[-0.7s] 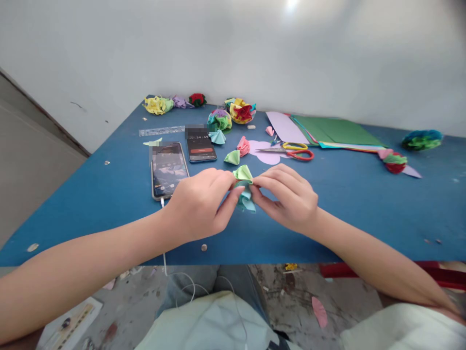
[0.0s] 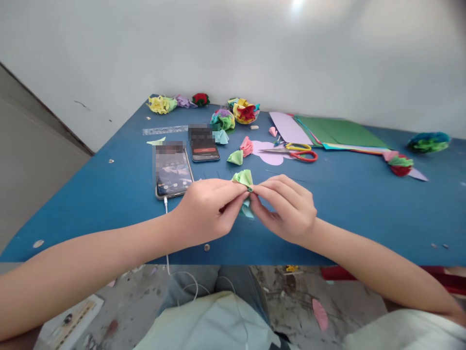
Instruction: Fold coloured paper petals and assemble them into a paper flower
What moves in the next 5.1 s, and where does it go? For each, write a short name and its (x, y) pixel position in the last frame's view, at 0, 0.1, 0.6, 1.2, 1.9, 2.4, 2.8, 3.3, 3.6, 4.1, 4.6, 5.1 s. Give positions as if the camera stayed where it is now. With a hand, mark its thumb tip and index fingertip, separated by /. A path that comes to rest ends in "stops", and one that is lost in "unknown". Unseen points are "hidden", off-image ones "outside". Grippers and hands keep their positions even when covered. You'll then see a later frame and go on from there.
multicoloured paper flower with light blue, green and pink petals: (245, 193) (244, 194) (249, 189) (245, 205) (240, 216) (242, 213) (246, 208) (244, 206) (247, 206) (236, 174) (242, 177) (244, 182)
left hand: (243, 198)/(246, 199) (243, 200)/(245, 204) (245, 194)/(241, 201) (239, 192)/(242, 192) (243, 200)/(236, 204) (237, 202)/(234, 207) (241, 204)/(235, 204) (243, 195)/(239, 197) (249, 184)/(255, 190) (234, 159)/(244, 176) (240, 167)/(246, 185) (247, 176)/(250, 190)
right hand: (253, 201)/(250, 194) (253, 199)/(250, 194) (253, 202)/(250, 195) (254, 202)/(250, 198) (247, 204)/(245, 203) (248, 208)/(245, 205) (254, 207)/(250, 206) (252, 200)/(246, 197) (259, 194)/(253, 194) (256, 190)/(247, 189) (253, 194)/(250, 188) (255, 194)/(250, 184)

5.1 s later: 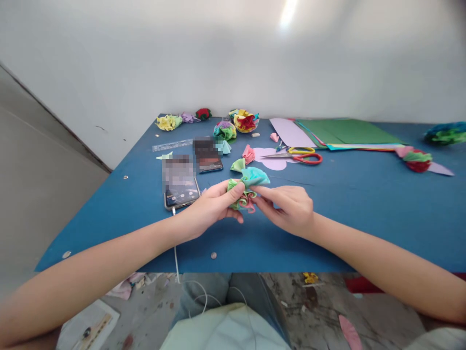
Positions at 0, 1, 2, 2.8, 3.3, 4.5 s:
multicoloured paper flower with light blue, green and pink petals: (246, 190) (247, 203) (247, 204) (247, 211) (250, 221) (252, 218)
left hand: (247, 184)/(253, 197) (247, 210)/(246, 208) (245, 217)/(250, 215) (245, 208)/(243, 209) (245, 213)/(245, 213) (246, 212)/(239, 214)
right hand: (258, 200)/(252, 191) (254, 210)/(249, 207) (248, 195)/(254, 194) (257, 211)/(250, 206) (257, 213)/(248, 209) (260, 214)/(253, 208)

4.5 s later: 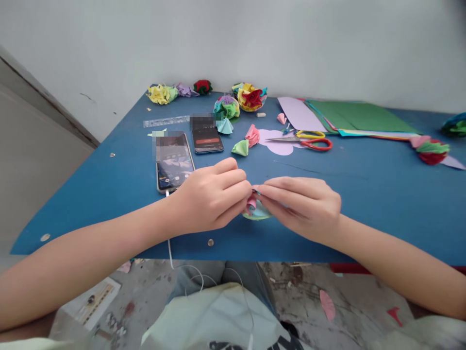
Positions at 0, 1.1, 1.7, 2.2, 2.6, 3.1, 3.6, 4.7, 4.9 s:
multicoloured paper flower with light blue, green and pink petals: (254, 205) (256, 208) (254, 219) (254, 213) (256, 209) (253, 193) (255, 180) (238, 159) (240, 162)
left hand: (248, 199)/(240, 200) (248, 203)/(245, 202) (250, 204)/(240, 206) (252, 204)/(239, 207) (250, 204)/(240, 205) (245, 200)/(240, 200) (261, 178)/(260, 184) (247, 174)/(244, 147) (245, 180)/(246, 145)
right hand: (263, 201)/(257, 195) (267, 198)/(257, 196) (263, 209)/(258, 204) (260, 208)/(261, 204) (261, 205)/(257, 201) (258, 196)/(253, 194) (275, 189)/(270, 189) (267, 172)/(260, 176) (274, 159)/(265, 162)

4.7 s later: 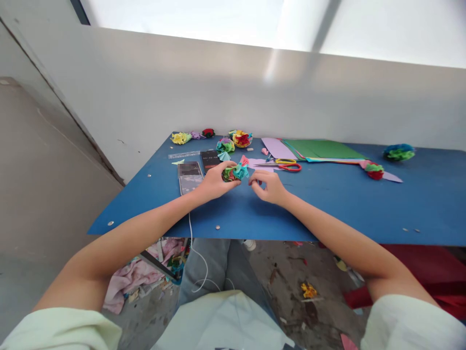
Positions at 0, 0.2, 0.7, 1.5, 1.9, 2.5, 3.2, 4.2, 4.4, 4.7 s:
multicoloured paper flower with light blue, green and pink petals: (235, 174) (237, 176) (237, 184) (240, 189) (240, 188) (240, 189) (242, 199) stops
left hand: (241, 183)/(238, 167) (240, 187)/(240, 166) (237, 198)/(245, 165) (241, 191)/(247, 180) (242, 183)/(249, 177) (242, 178)/(245, 173) (241, 190)/(244, 194) (238, 189)/(237, 195) stops
right hand: (254, 183)/(251, 186) (258, 175)/(254, 177) (249, 186)/(241, 182) (248, 188)/(241, 182) (249, 186)/(245, 184) (247, 189)/(245, 188) (243, 194)/(247, 193) (247, 191)/(245, 193) stops

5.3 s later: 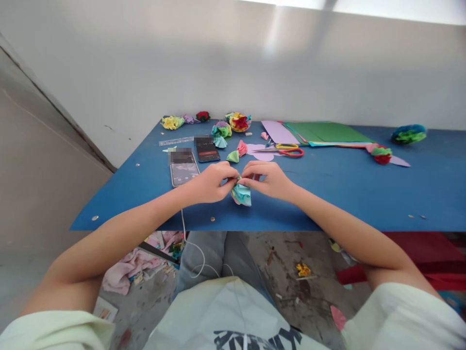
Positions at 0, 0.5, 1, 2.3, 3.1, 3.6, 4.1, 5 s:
left hand: (234, 181)/(237, 187) (236, 180)/(234, 187) (237, 181)/(234, 188) (236, 181)/(238, 181) (236, 178)/(234, 183) (228, 182)/(237, 182) (235, 184)/(238, 185) (236, 179)/(237, 177)

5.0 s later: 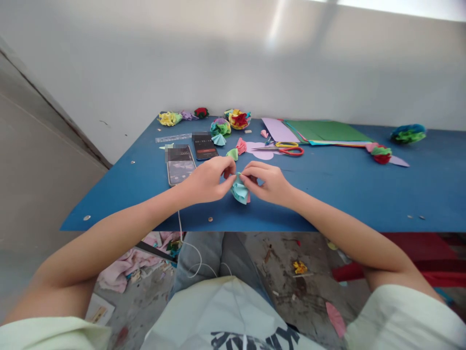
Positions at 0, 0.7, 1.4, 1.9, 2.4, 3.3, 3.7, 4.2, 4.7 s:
left hand: (235, 178)/(236, 176) (238, 181)/(230, 189) (237, 183)/(232, 187) (237, 184)/(233, 186) (237, 177)/(232, 182) (236, 176)/(231, 179) (236, 179)/(231, 181) (238, 176)/(229, 179) (235, 177)/(234, 176)

